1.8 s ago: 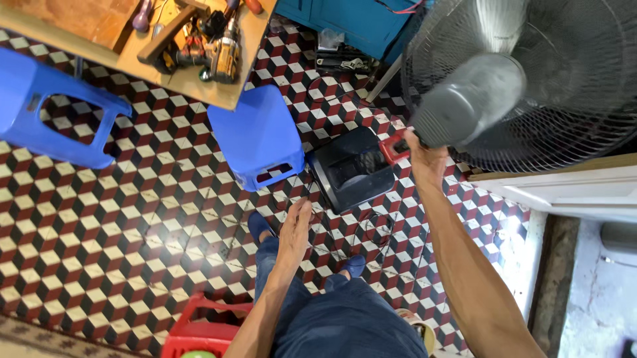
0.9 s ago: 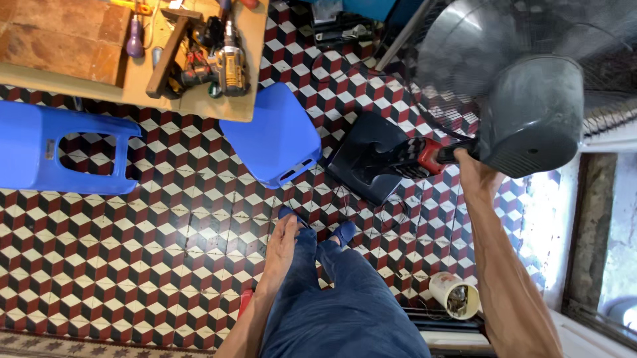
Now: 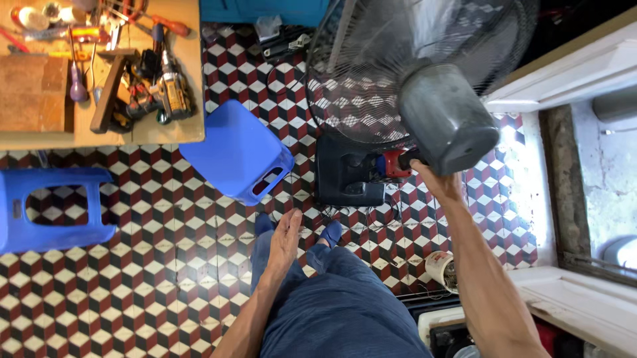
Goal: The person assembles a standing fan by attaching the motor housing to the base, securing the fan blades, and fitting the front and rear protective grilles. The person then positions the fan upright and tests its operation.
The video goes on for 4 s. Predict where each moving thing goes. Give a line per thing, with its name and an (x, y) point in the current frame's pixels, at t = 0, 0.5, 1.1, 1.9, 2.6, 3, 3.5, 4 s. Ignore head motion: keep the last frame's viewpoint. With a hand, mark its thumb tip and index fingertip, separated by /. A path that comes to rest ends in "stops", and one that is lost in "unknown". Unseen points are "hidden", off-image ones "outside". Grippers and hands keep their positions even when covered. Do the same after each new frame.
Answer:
black standing fan with grey motor housing: (441, 111) (437, 110) (425, 117) stops
left hand: (297, 214)/(296, 211) (263, 188)/(269, 191) (259, 204)/(265, 199) (195, 277)/(217, 292) (95, 256)/(132, 270) (93, 221)/(125, 236) (71, 221)/(104, 235) (25, 231)/(69, 244)
right hand: (413, 165)/(423, 156) (417, 159)/(425, 162) (342, 243)/(354, 239) (250, 346)/(258, 330) outside/(195, 342) (140, 339)/(154, 323) (117, 321)/(130, 302) (90, 320)/(103, 303)

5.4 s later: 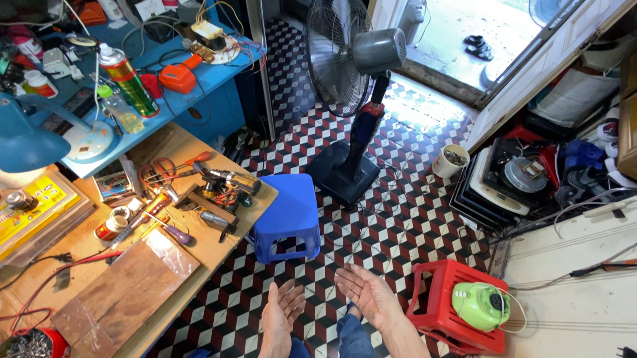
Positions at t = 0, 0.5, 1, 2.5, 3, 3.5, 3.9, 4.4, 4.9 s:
black standing fan with grey motor housing: (370, 65) (370, 65) (370, 65) (367, 59) (368, 58) (360, 67) (367, 61) (365, 49) (371, 51)
left hand: (271, 285)/(292, 284) (319, 270)/(316, 262) (374, 203)/(376, 201) (392, 83)/(381, 87) (395, 82)/(381, 86) (387, 87)/(373, 97) (392, 79)/(381, 90) (388, 84)/(381, 89) (385, 92)/(377, 90)
right hand: (356, 266)/(346, 266) (379, 263)/(368, 264) (417, 208)/(405, 209) (424, 50)/(416, 57) (436, 56)/(428, 64) (429, 77)/(422, 86) (428, 50)/(419, 57) (367, 54)/(366, 35) (377, 52)/(374, 28)

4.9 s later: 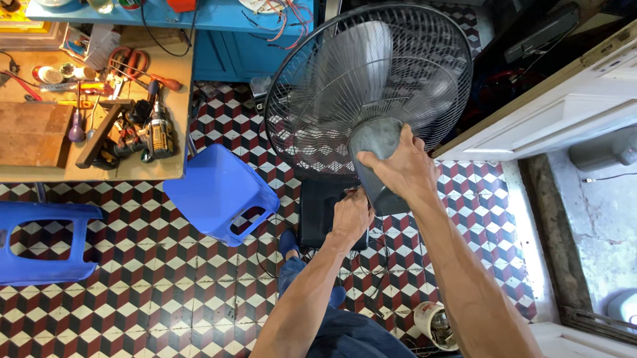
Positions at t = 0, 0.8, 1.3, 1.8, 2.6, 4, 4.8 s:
black standing fan with grey motor housing: (376, 147) (386, 165) (377, 176) (357, 184) (365, 178) (372, 166) (371, 168)
left hand: (372, 204)/(365, 192) (367, 204)/(364, 198) (341, 224)/(332, 204) (300, 284)/(292, 268) (349, 243)/(351, 237) (382, 203)/(372, 182) (382, 204)/(373, 183)
right hand: (361, 157)/(411, 123) (372, 177)/(424, 149) (376, 174)/(416, 149) (371, 182)/(422, 159) (378, 181)/(428, 159) (387, 168)/(422, 155) (387, 166)/(415, 154)

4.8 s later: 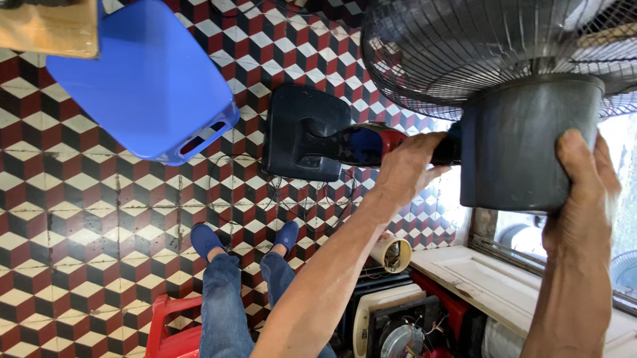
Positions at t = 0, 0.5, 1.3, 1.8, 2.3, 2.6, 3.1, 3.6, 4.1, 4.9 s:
black standing fan with grey motor housing: (523, 134) (525, 143) (521, 146) (520, 139) (512, 121) (499, 119) (485, 109) (476, 98) (478, 101) (524, 121)
left hand: (450, 168)/(444, 136) (448, 164)/(443, 136) (448, 166)/(444, 136) (445, 171)/(443, 133) (351, 252)/(322, 217) (422, 268)/(394, 217) (569, 175)/(504, 114) (586, 142)/(486, 73) (617, 149)/(507, 72) (576, 176)/(616, 140)
right hand: (570, 142)/(574, 120) (564, 156)/(582, 131) (568, 164)/(579, 136) (562, 157)/(576, 132) (567, 160)/(575, 132) (569, 163)/(575, 129) (596, 166)/(552, 124) (566, 167)/(528, 134) (511, 205)/(491, 191) (539, 169)/(512, 159)

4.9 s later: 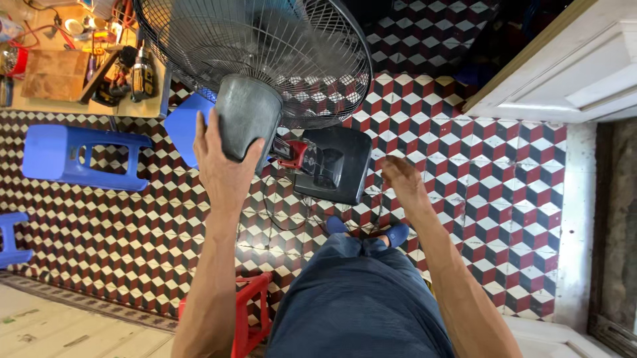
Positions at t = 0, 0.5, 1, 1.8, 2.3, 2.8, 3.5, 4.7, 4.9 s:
black standing fan with grey motor housing: (251, 114) (247, 118) (261, 112) (261, 112) (261, 112) (261, 112) (261, 112) (261, 112) (253, 101)
left hand: (262, 145)/(210, 113) (268, 165)/(197, 151) (280, 202)/(289, 200) (352, 256)/(362, 252) (388, 293)/(407, 280) (414, 314)/(425, 301) (425, 305)/(398, 305) (357, 253)/(342, 247) (328, 240)/(317, 234)
right hand: (387, 164)/(384, 159) (363, 162)/(366, 157) (370, 43)/(386, 8) (369, 63)/(368, 26) (414, 236)/(398, 217) (444, 253)/(425, 230) (449, 252)/(430, 226) (327, 178)/(318, 163) (282, 156)/(281, 137)

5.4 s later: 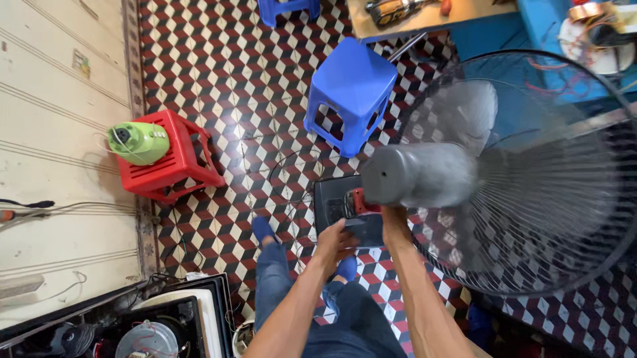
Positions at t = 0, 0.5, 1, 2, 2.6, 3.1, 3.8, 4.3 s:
black standing fan with grey motor housing: (423, 176) (446, 211) (443, 217) outside outside outside outside outside
left hand: (341, 221)/(348, 227) (354, 194)/(370, 207) (329, 202)/(346, 214) (189, 69)/(221, 74) outside outside outside outside
right hand: (393, 192)/(389, 181) (372, 205)/(385, 195) (354, 213)/(368, 201) (156, 16)/(167, 9) outside outside outside outside

